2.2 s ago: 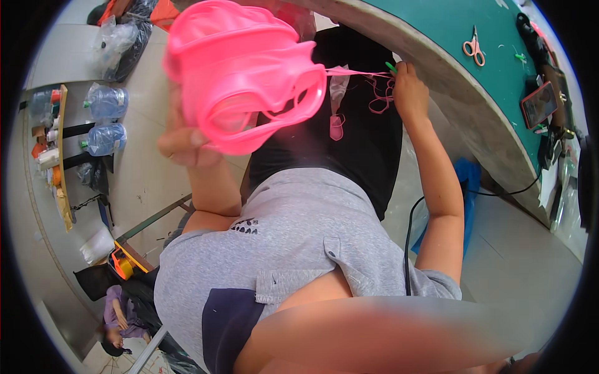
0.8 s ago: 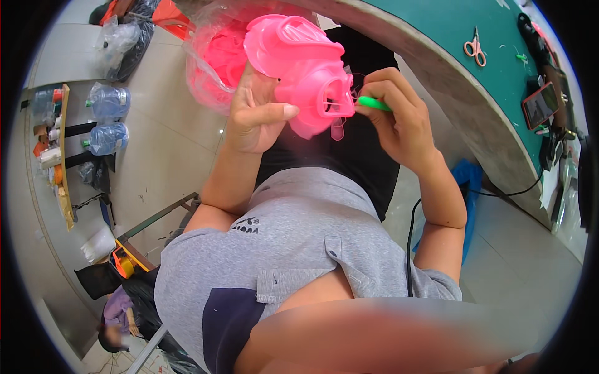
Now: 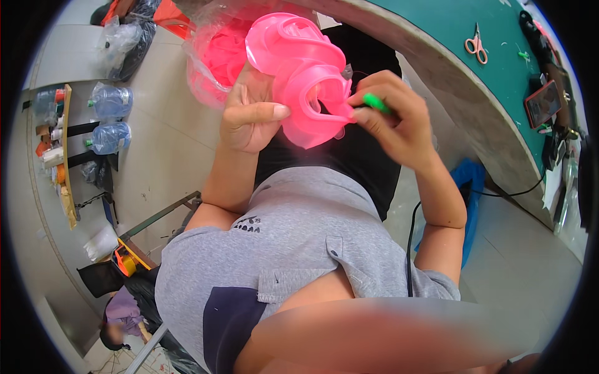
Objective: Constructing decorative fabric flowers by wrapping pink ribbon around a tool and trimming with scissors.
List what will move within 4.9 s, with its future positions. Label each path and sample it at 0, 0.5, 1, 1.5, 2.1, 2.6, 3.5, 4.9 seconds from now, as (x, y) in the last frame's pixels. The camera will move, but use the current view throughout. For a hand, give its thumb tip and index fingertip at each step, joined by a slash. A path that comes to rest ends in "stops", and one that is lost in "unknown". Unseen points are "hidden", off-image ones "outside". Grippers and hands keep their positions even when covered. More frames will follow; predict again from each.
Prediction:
pink molded silicone piece: (301, 79) (327, 76) (337, 89) (336, 95) (319, 99) (320, 99) (322, 102) (271, 94)
green-handled pick tool: (375, 103) (359, 98) (329, 128) (335, 139) (337, 119) (358, 98) (363, 94) (460, 108)
left hand: (281, 111)/(285, 39) (300, 75)/(322, 80) (313, 80)/(337, 87) (317, 80)/(340, 87) (307, 81)/(335, 89) (316, 83)/(333, 86) (319, 83)/(337, 91) (227, 76)/(238, 67)
right hand: (355, 115)/(357, 97) (362, 95)/(361, 85) (343, 126)/(334, 111) (353, 133)/(335, 119) (347, 117)/(337, 105) (336, 112)/(336, 105) (351, 97)/(354, 89) (458, 113)/(462, 113)

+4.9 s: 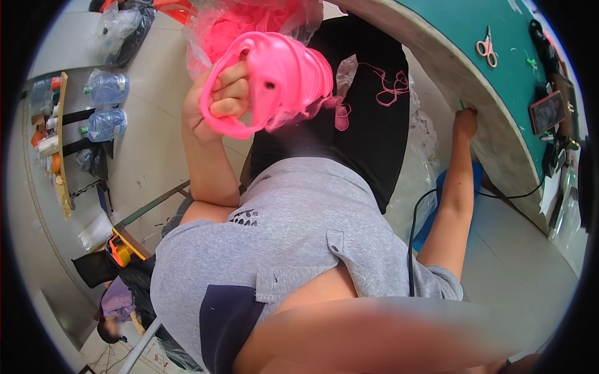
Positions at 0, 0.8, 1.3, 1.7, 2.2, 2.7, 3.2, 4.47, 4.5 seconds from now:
pink molded silicone piece: (273, 82) (328, 97) (318, 121) (320, 123) (319, 126) (322, 126) (320, 125) (313, 95) (315, 95)
green-handled pick tool: (461, 106) (483, 41) (405, 114) (402, 114) (401, 116) (400, 117) (400, 116) (492, 49) (492, 48)
small pink-handled scissors: (487, 48) (477, 39) (367, 94) (362, 92) (363, 93) (363, 93) (365, 93) (483, 54) (482, 53)
left hand: (227, 62)/(239, 54) (319, 80)/(341, 89) (321, 103)/(300, 115) (319, 103)/(293, 115) (320, 109)/(295, 115) (319, 109)/(294, 119) (319, 107)/(293, 118) (300, 62)/(322, 83) (302, 62)/(323, 78)
right hand: (460, 110)/(463, 111) (475, 45)/(484, 45) (406, 96)/(388, 70) (405, 96)/(384, 69) (403, 95)/(383, 70) (399, 95)/(380, 70) (403, 97)/(382, 70) (489, 50)/(494, 48) (489, 50)/(494, 47)

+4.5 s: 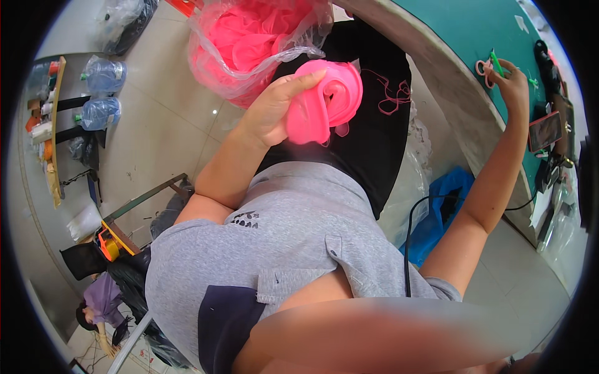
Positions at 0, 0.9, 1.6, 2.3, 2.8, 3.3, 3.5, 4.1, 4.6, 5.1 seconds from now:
pink molded silicone piece: (323, 98) (354, 87) (319, 57) (334, 62) (326, 74) (344, 86) (342, 91) (328, 130) (329, 140) (330, 144)
green-handled pick tool: (496, 64) (460, 92) (422, 102) (376, 95) (427, 80) (495, 66) (483, 48) (417, 120) (412, 125) (406, 132)
small pink-handled scissors: (487, 68) (484, 58) (484, 58) (484, 58) (484, 58) (484, 58) (480, 50) (392, 99) (391, 108) (386, 115)
left hand: (313, 64)/(333, 82) (308, 58)/(334, 60) (258, 42)/(285, 31) (336, 113)/(324, 35) (295, 60)/(323, 58) (324, 80)/(343, 88) (330, 88)/(346, 88) (341, 93)/(369, 92) (353, 105)/(374, 115) (357, 114)/(377, 118)
right hand: (493, 65)/(497, 63) (448, 80)/(444, 82) (413, 98)/(416, 92) (358, 102)/(355, 102) (411, 80)/(402, 86) (476, 55)/(480, 64) (477, 48)/(486, 55) (413, 107)/(408, 81) (417, 112)/(402, 86) (408, 119)/(397, 91)

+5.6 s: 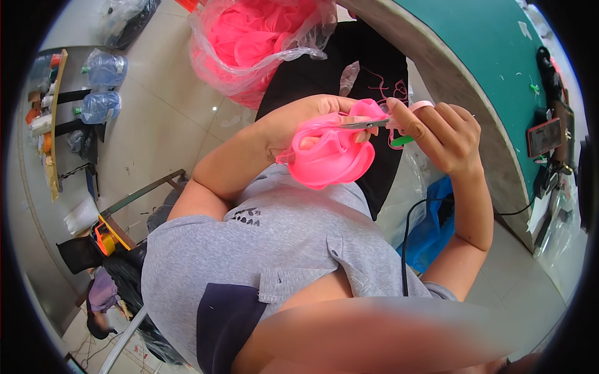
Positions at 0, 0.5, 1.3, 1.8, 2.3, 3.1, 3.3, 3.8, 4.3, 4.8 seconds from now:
pink molded silicone piece: (332, 148) (334, 146) (361, 81) (377, 95) (392, 79) (354, 78) (374, 94) (359, 82) (348, 77) (348, 66)
green-handled pick tool: (402, 141) (421, 133) (529, 127) (499, 100) (444, 119) (383, 154) (426, 140) (411, 94) (401, 109) (398, 84)
small pink-handled scissors: (384, 122) (401, 108) (490, 78) stops
left hand: (365, 122)/(381, 120) (367, 117)/(383, 116) (321, 116)/(346, 57) (343, 145)/(363, 73) (344, 94)/(362, 14) (349, 82)/(330, 27) (368, 115)/(358, 39) (378, 106)/(366, 57) (372, 101)/(343, 36) (370, 87)/(338, 24)
right hand: (407, 127)/(395, 98) (413, 110)/(406, 88) (529, 130)/(537, 134) (498, 103)/(502, 99) (427, 128)/(428, 108) (385, 126)/(385, 119) (398, 114)/(399, 112) (397, 102)/(395, 103) (386, 110)/(390, 101) (391, 85)/(393, 75)

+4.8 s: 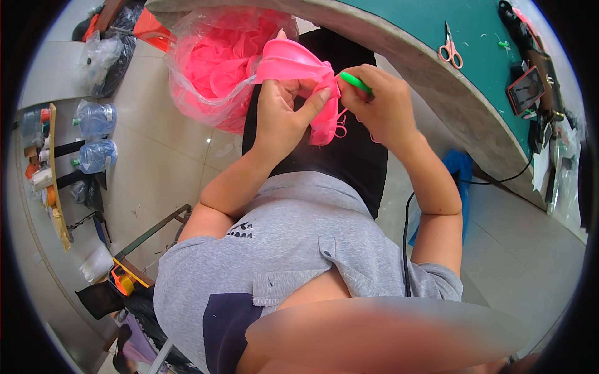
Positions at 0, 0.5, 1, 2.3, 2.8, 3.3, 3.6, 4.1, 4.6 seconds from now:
pink molded silicone piece: (304, 79) (289, 77) (287, 76) (285, 76) (299, 85) (308, 85) (307, 85) (280, 77) (244, 61)
green-handled pick tool: (355, 82) (455, 43) (383, 138) (367, 128) (460, 47) (340, 90) (337, 134) (377, 83) (368, 83)
small pink-handled scissors: (449, 49) (447, 43) (360, 112) (348, 105) (453, 39) (441, 33) stops
tangle of pink trimmed scraps: (370, 96) (370, 96) (370, 96) (370, 96) (370, 96) (370, 96) (370, 96) (366, 96) (409, 88)
left hand: (328, 92)/(287, 42) (320, 90)/(260, 41) (318, 84)/(250, 39) (316, 86)/(251, 44) (266, 66)/(272, 52) (282, 69)/(289, 54) (296, 85)/(279, 55) (221, 62)/(249, 52) (166, 79)/(219, 48)
right hand: (349, 85)/(347, 75) (448, 48)/(456, 47) (372, 134)/(373, 111) (355, 124)/(355, 103) (450, 44)/(454, 41) (328, 98)/(334, 90) (339, 132)/(341, 122) (371, 93)/(379, 88) (367, 91)/(375, 81)

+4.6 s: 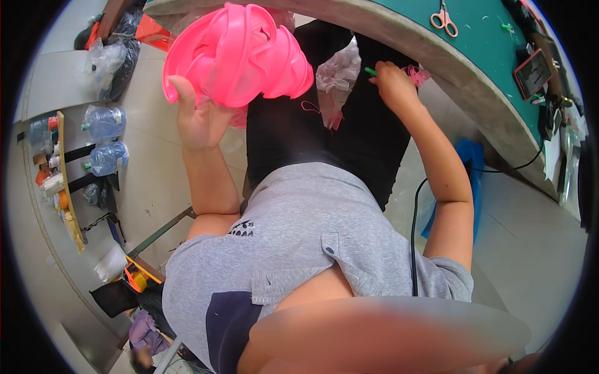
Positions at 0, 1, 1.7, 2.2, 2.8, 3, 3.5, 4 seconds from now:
pink molded silicone piece: (239, 56) (320, 102) (316, 80) (322, 86) (370, 94) (345, 77) (340, 73) (336, 74)
green-handled pick tool: (372, 71) (403, 61) (532, 185) (444, 225) (445, 76) (408, 65) (421, 89) (399, 121)
tangle of pink trimmed scraps: (414, 75) hidden (515, 159) hidden hidden hidden hidden hidden
left hand: (165, 79)/(213, 46) (321, 106)/(325, 76) (320, 123)/(327, 65) (292, 117)/(305, 70) (314, 58)/(353, 57) (315, 59)/(345, 49) (320, 63)/(349, 53) (318, 65)/(346, 53)
right hand: (370, 79)/(378, 69) (392, 68)/(394, 71) (533, 172)/(525, 158) (455, 211)/(452, 205) (402, 75)/(406, 74) (371, 67)/(377, 65) (362, 81)/(372, 76) (376, 64)/(385, 60)

